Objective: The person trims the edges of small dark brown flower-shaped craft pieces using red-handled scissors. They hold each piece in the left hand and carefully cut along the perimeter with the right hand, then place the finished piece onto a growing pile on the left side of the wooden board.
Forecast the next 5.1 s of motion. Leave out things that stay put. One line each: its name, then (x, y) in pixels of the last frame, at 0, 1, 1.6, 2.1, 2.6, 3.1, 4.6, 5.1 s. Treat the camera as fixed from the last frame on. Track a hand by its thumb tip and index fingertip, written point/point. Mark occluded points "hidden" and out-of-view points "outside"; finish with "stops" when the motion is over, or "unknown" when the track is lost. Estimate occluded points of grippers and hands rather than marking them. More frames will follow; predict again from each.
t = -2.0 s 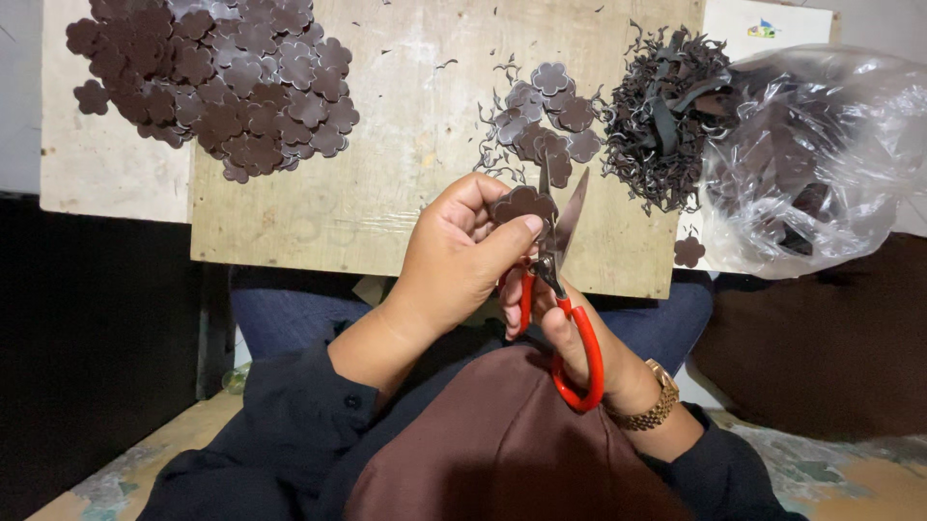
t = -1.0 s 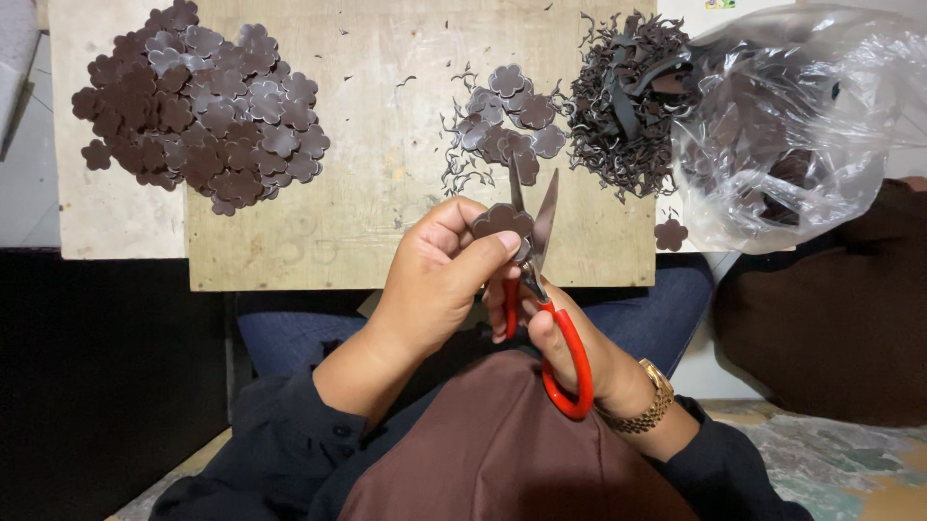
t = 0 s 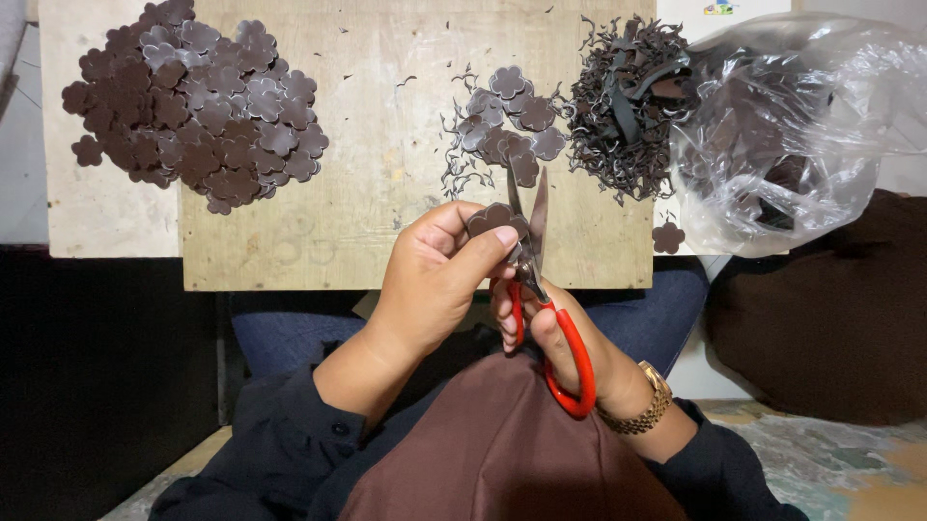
dark brown flower-shaped piece: (498, 227) (485, 215) (485, 216) (483, 218) (479, 217) (484, 207) (489, 212) (490, 213)
left hand: (503, 234)/(505, 239) (492, 223)/(494, 226) (492, 225)/(496, 225) (490, 231)/(491, 231) (490, 232)/(483, 234) (484, 225)/(480, 222) (489, 233)/(477, 230) (489, 232)/(480, 229)
right hand: (550, 319)/(490, 286) (543, 305)/(517, 317) (544, 313)/(524, 324) (539, 317)/(511, 325) (539, 316)/(521, 326) (543, 314)/(511, 325) stops

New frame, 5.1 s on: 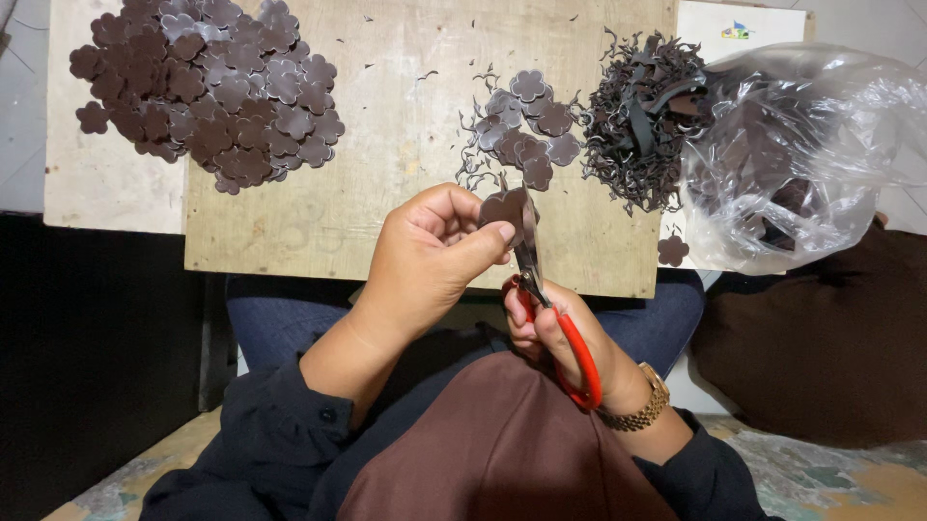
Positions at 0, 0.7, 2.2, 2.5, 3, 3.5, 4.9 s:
dark brown flower-shaped piece: (505, 213) (505, 219) (517, 241) (514, 237) (511, 235) (504, 232) (485, 218)
left hand: (504, 232)/(495, 228) (506, 230)/(497, 222) (515, 242)/(514, 243) (515, 239)/(516, 239) (510, 234)/(511, 236) (499, 229)/(500, 232) (493, 224)/(495, 231)
right hand: (549, 313)/(517, 323) (541, 319)/(505, 319) (549, 309)/(506, 312) (549, 303)/(511, 312) (548, 302)/(517, 314) (541, 308)/(519, 321) (528, 299)/(505, 316)

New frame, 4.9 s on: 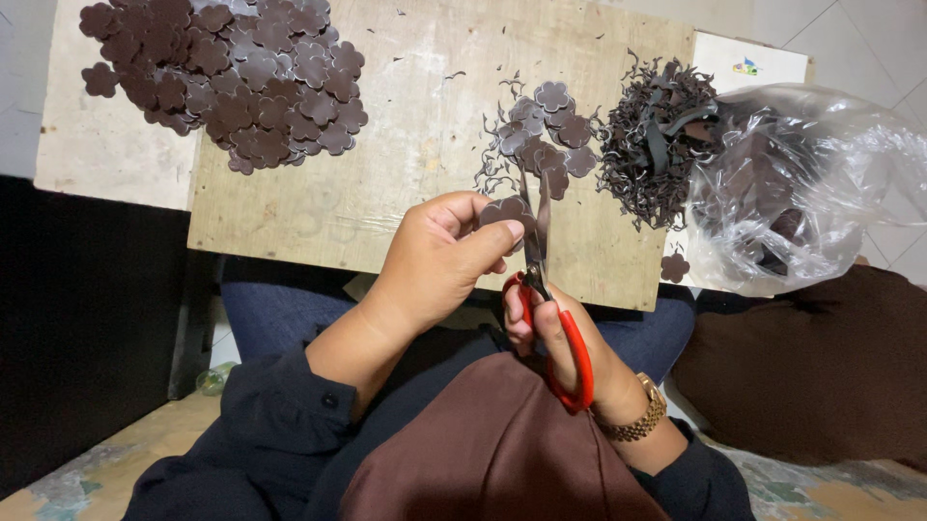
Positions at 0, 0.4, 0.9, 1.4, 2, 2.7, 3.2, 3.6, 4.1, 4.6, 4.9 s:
right hand: (544, 304)/(513, 319) (547, 306)/(519, 322) (553, 310)/(515, 321) (546, 314)/(521, 324) (544, 320)/(512, 326) (545, 314)/(517, 326) (546, 316)/(515, 324) (541, 315)/(518, 328) (544, 322)/(509, 328) (542, 316)/(512, 326) (544, 326)/(504, 326)

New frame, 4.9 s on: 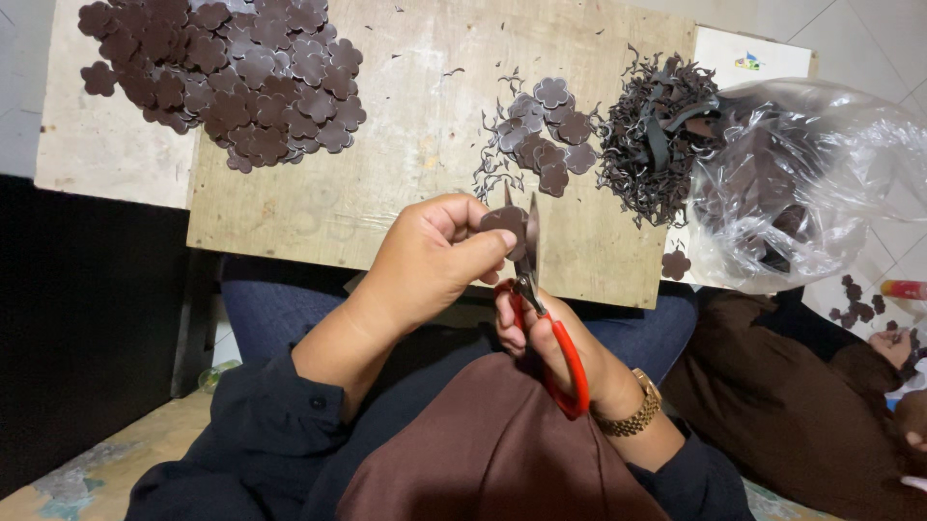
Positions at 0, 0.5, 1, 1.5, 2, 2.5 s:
red-handled scissors: (527, 287) (535, 289) (537, 286) (535, 284) (543, 277) (545, 277)
dark brown flower-shaped piece: (504, 230) (520, 243) (520, 241) (517, 238) (530, 235) (538, 235)
left hand: (506, 238)/(503, 243) (521, 249)/(518, 249) (520, 240)/(519, 239) (516, 234)/(517, 233) (523, 232)/(519, 237) (530, 234)/(526, 245)
right hand: (542, 323)/(503, 324) (555, 324)/(497, 315) (558, 320)/(500, 319) (552, 315)/(500, 312) (550, 303)/(511, 302) (555, 301)/(515, 308)

